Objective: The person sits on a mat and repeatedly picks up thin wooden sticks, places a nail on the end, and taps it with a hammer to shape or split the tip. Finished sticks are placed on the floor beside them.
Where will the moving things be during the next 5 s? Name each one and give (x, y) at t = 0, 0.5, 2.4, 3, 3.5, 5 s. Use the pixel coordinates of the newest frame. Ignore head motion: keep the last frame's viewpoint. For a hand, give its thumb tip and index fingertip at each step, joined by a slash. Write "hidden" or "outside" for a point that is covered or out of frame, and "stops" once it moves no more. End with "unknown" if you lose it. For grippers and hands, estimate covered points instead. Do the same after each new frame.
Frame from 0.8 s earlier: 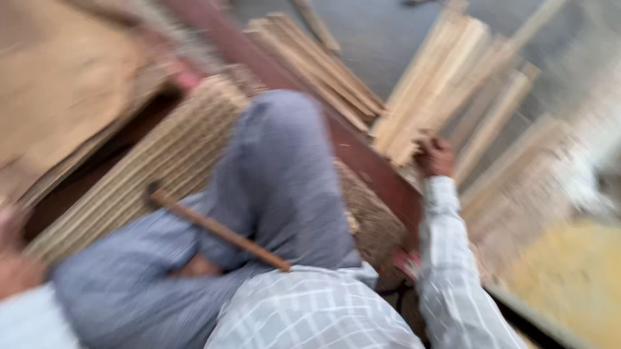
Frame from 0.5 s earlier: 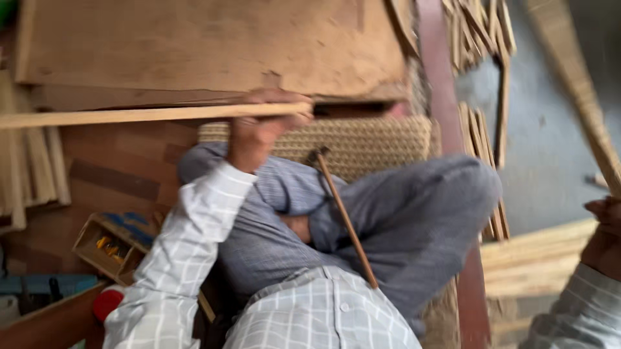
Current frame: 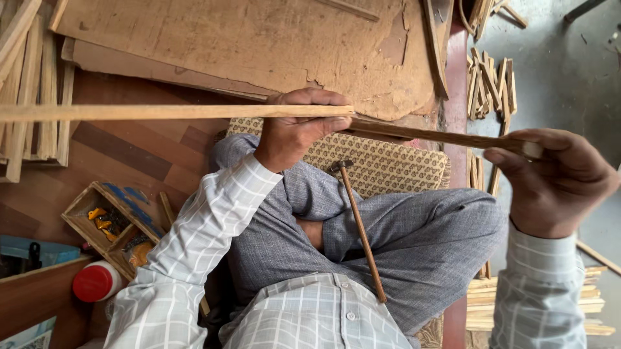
small wooden-handled hammer: (361, 231) (361, 231) (505, 118) outside (507, 81) (352, 223)
long thin wooden stick: (165, 112) (185, 56) (180, 5) (170, 9) (161, 14) hidden
long thin wooden stick: (437, 137) (444, 96) hidden hidden hidden (402, 50)
left hand: (344, 123)/(344, 108) (423, 100)/(432, 76) (401, 34)/(402, 25) (400, 30)/(398, 20) (397, 30)/(391, 24) outside
right hand: (498, 148)/(520, 143) (413, 104)/(417, 87) (487, 210)/(483, 184) (608, 177)/(601, 169) (561, 185)/(574, 152) (377, 175)/(382, 165)

